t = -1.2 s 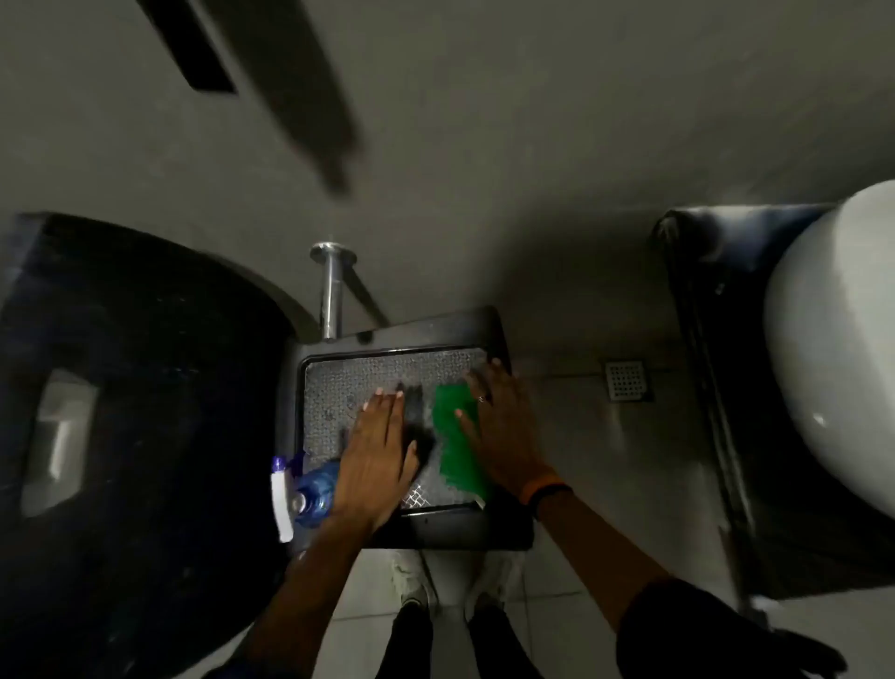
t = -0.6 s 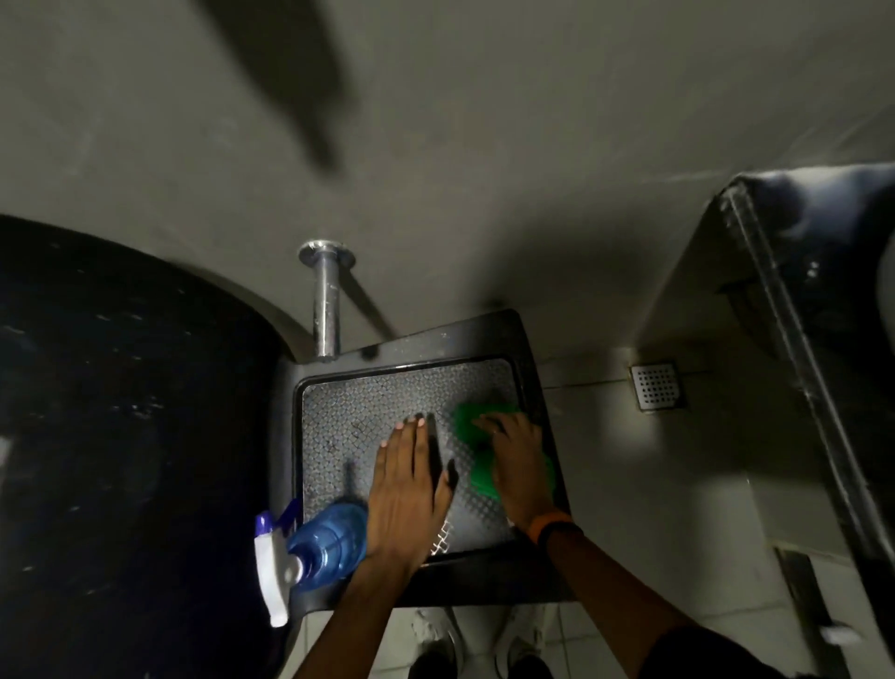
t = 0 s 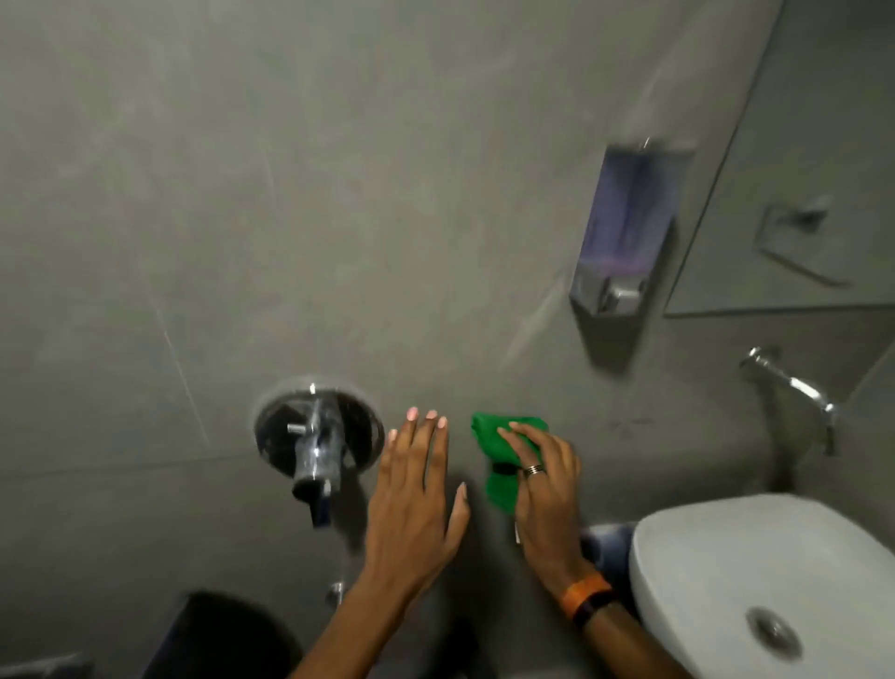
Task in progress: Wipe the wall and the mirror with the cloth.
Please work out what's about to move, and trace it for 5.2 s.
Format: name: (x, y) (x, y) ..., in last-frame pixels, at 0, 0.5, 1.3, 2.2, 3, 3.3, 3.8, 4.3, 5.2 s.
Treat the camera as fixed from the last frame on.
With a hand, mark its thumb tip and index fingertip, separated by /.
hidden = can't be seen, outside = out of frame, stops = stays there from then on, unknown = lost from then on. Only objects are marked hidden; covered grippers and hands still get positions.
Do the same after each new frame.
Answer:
green cloth: (506, 456) outside outside outside outside outside (773, 265) outside outside
left hand: (460, 486)/(437, 421) (616, 51)/outside outside outside (776, 4)/outside (776, 7)/outside (770, 12)/outside outside outside
right hand: (516, 465)/(506, 427) outside outside outside outside outside (738, 257)/(778, 249) outside outside

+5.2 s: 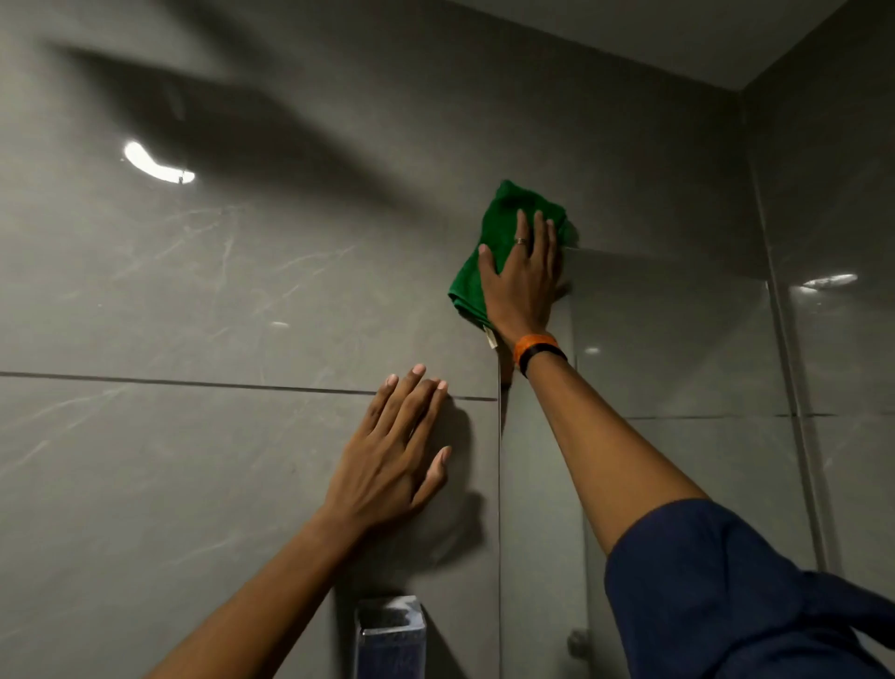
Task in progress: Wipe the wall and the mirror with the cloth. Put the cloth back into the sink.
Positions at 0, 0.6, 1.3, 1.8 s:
green cloth: (509, 255) (315, 375) hidden hidden
left hand: (445, 441)/(431, 380) (211, 424)/(190, 347) unknown
right hand: (484, 249)/(525, 217) (273, 382)/(312, 317) unknown

